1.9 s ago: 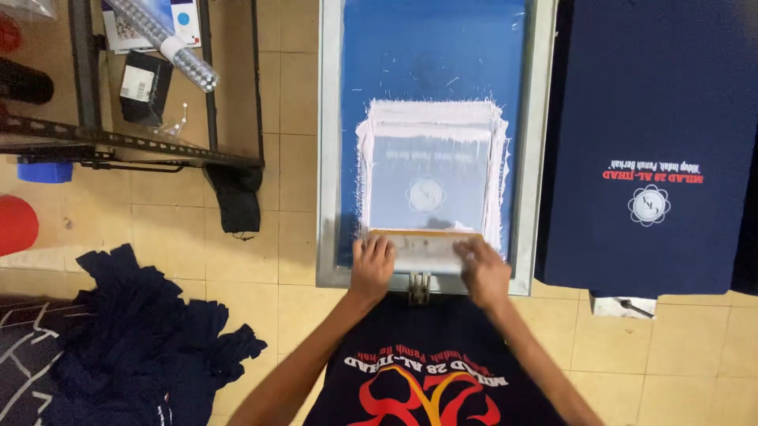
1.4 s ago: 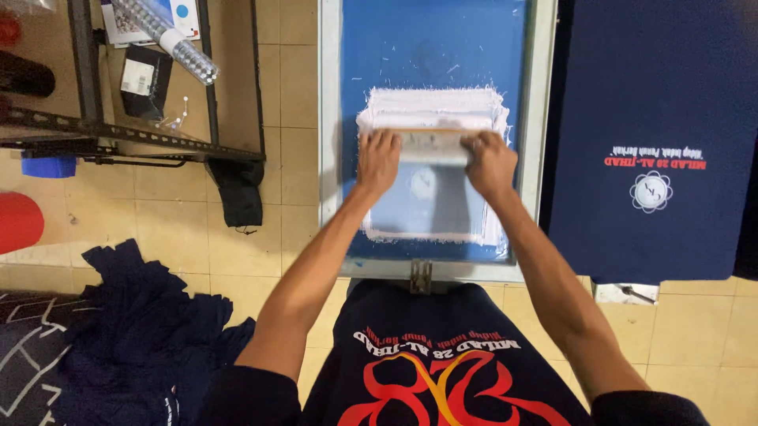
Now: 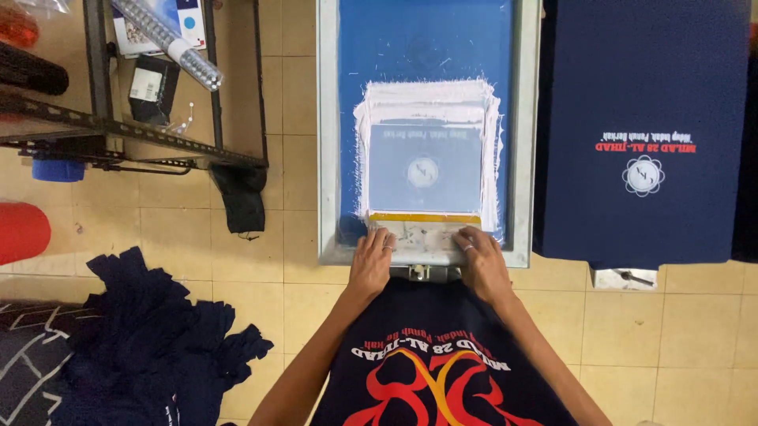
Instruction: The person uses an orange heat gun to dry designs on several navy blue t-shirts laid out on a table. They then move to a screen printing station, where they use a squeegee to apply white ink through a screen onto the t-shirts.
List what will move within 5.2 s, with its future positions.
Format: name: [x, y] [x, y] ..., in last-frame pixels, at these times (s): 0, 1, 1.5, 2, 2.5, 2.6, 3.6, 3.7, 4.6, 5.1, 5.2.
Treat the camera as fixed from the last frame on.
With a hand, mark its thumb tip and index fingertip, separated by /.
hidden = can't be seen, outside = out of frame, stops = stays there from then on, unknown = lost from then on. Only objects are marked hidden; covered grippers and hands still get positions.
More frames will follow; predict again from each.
blue printing screen with metal frame: [426, 118] [426, 111] [477, 126] [472, 123] [471, 109] [470, 104] stops
metal squeegee with yellow blade: [424, 239] [478, 231] [478, 231] [478, 231] [478, 231] [478, 231] [477, 225] [477, 217] [538, 135] [517, 104] [502, 79]
left hand: [387, 253]/[392, 237] [332, 208]/[331, 215] [387, 201]/[379, 205] [382, 201]/[374, 205] [380, 195]/[373, 202] [380, 193]/[372, 200] [447, 248]/[456, 235] [445, 238]/[454, 226] [557, 102]/[546, 108] [484, 86]/[488, 85] [457, 78]/[466, 74]
right hand: [464, 265]/[455, 238] [566, 205]/[558, 217] [596, 195]/[585, 216] [589, 188]/[578, 209] [584, 188]/[578, 203] [585, 186]/[579, 200] [525, 255]/[511, 237] [524, 243]/[512, 223] [531, 187]/[548, 171] [553, 119]/[570, 119] [546, 91]/[544, 78]

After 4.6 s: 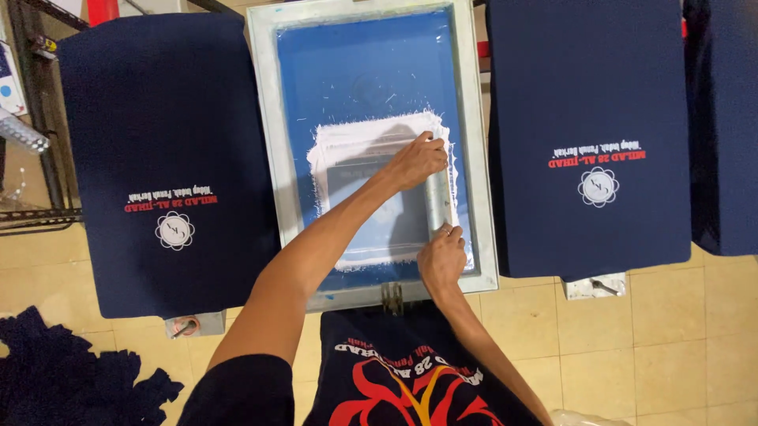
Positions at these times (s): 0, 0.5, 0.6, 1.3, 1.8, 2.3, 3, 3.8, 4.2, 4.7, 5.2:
metal squeegee with yellow blade: [439, 189] [406, 168] [388, 144] [376, 173] [383, 276] [373, 220] [375, 260] [376, 272] [368, 191] [378, 292] [394, 324]
left hand: [444, 163]/[435, 169] [367, 155]/[370, 155] [335, 153]/[344, 148] [328, 186]/[333, 181] [345, 289]/[346, 287] [341, 227]/[340, 227] [340, 265]/[341, 264] [341, 275]/[343, 279] [335, 193]/[337, 192] [344, 301]/[346, 293] [304, 300]/[274, 290]
right hand: [432, 247]/[445, 231] [427, 193]/[447, 189] [423, 161]/[421, 147] [417, 183]/[408, 167] [426, 275]/[411, 262] [408, 215]/[398, 214] [414, 259]/[404, 254] [416, 279]/[404, 262] [404, 185]/[396, 183] [429, 295]/[410, 278] [472, 263]/[491, 256]

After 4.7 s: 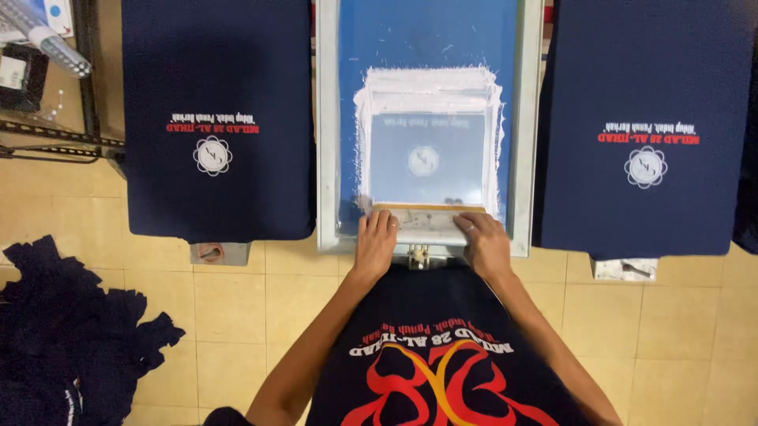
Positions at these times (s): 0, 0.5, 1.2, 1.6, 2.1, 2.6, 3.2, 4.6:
blue printing screen with metal frame: [428, 111] [424, 111] [415, 126] [440, 137] [433, 139] [436, 114] [434, 112] [433, 123]
metal squeegee with yellow blade: [426, 224] [442, 253] [442, 253] [442, 253] [442, 253] [442, 253] [442, 253] [447, 119]
left hand: [389, 229]/[393, 222] [347, 225]/[318, 212] [332, 220]/[323, 222] [337, 212]/[329, 213] [334, 214]/[325, 216] [332, 213]/[325, 215] [336, 211]/[327, 214] [389, 132]/[396, 125]
right hand: [472, 239]/[456, 219] [520, 212]/[539, 210] [544, 207]/[539, 217] [553, 201]/[543, 231] [551, 204]/[539, 225] [548, 208]/[538, 226] [542, 202]/[539, 213] [488, 140]/[490, 130]

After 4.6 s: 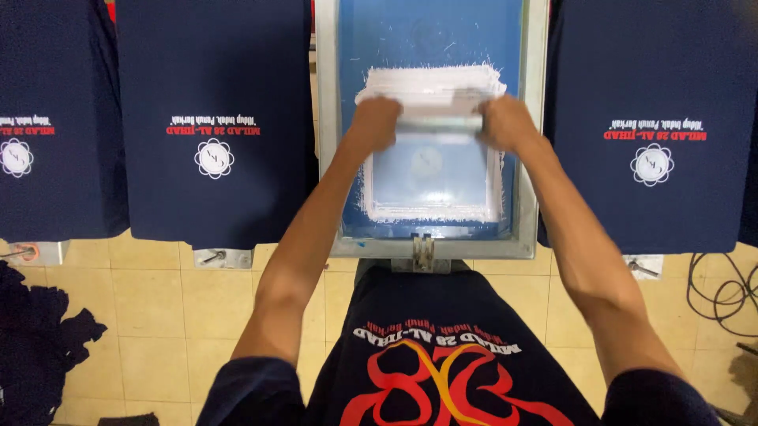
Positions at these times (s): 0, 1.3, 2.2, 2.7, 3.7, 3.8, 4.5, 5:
blue printing screen with metal frame: [429, 114] [429, 114] [429, 114] [429, 114] [429, 114] [429, 114] [425, 127] [377, 125]
metal squeegee with yellow blade: [438, 117] [433, 133] [436, 125] [430, 152] [434, 248] [437, 256] [493, 297] [493, 297]
left hand: [383, 130]/[390, 124] [388, 137]/[392, 130] [390, 132]/[395, 124] [395, 178]/[396, 177] [396, 236]/[397, 231] [398, 252]/[398, 240] [334, 220]/[329, 226] [286, 233]/[285, 245]
right hand: [480, 137]/[481, 128] [472, 140]/[471, 137] [477, 125]/[467, 125] [463, 176]/[459, 180] [469, 261]/[460, 228] [473, 271]/[463, 235] [538, 213]/[538, 220] [504, 202]/[505, 207]

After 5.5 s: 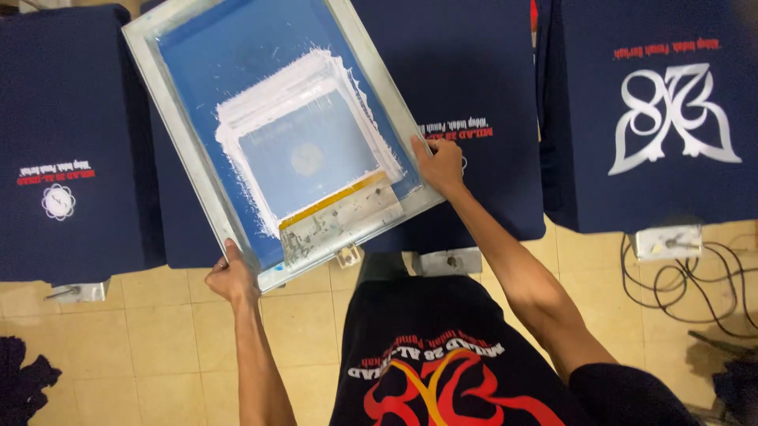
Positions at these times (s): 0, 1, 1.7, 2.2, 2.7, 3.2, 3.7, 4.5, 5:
blue printing screen with metal frame: [284, 124] [446, 121] [427, 101] [415, 104] [447, 153] stops
metal squeegee with yellow blade: [340, 218] [340, 218] [340, 218] [340, 218] [438, 220] [441, 148] [441, 156] [440, 218] [445, 240]
left hand: [231, 243]/[240, 257] [345, 200]/[340, 204] [335, 202]/[331, 206] [325, 199]/[320, 206] [391, 253]/[399, 227] [392, 162]/[401, 156] [389, 170]/[396, 164] [405, 218]/[405, 220] [409, 243]/[408, 240]
right hand: [414, 140]/[418, 147] [573, 163]/[566, 195] [537, 172]/[534, 184] [522, 169]/[521, 181] [489, 242]/[468, 222] [491, 146]/[487, 144] [481, 165]/[490, 154] [475, 215]/[474, 211] [490, 237]/[486, 230]

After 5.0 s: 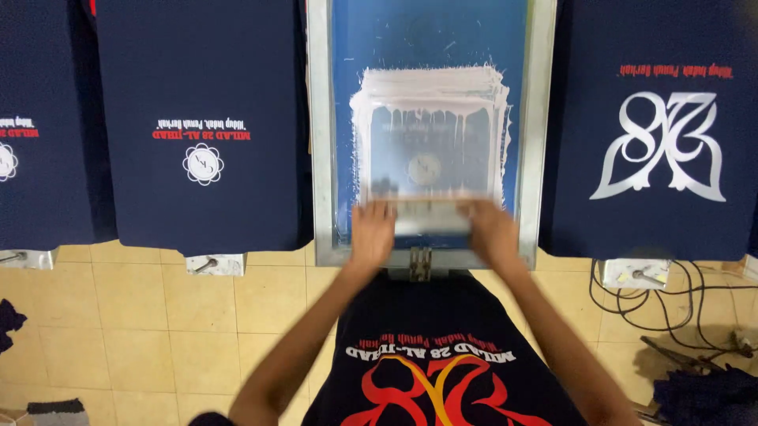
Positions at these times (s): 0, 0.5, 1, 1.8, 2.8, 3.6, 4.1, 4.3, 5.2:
blue printing screen with metal frame: [429, 118] [429, 118] [429, 118] [429, 118] [429, 118] [355, 88] [259, 51] [244, 54] [378, 166]
metal squeegee with yellow blade: [428, 217] [430, 176] [427, 225] [427, 184] [418, 201] [277, 148] stops
left hand: [392, 215]/[391, 213] [391, 172]/[392, 175] [392, 224]/[390, 226] [390, 184]/[391, 185] [391, 235]/[386, 202] [252, 163]/[254, 184] [171, 137]/[177, 164] [164, 148]/[168, 178] [302, 182]/[300, 186]
right hand: [471, 219]/[469, 211] [469, 174]/[465, 174] [468, 226]/[460, 224] [467, 181]/[462, 183] [450, 236]/[447, 197] [454, 143]/[459, 177] [377, 78]/[384, 99] [362, 63]/[370, 94] [510, 165]/[510, 180]

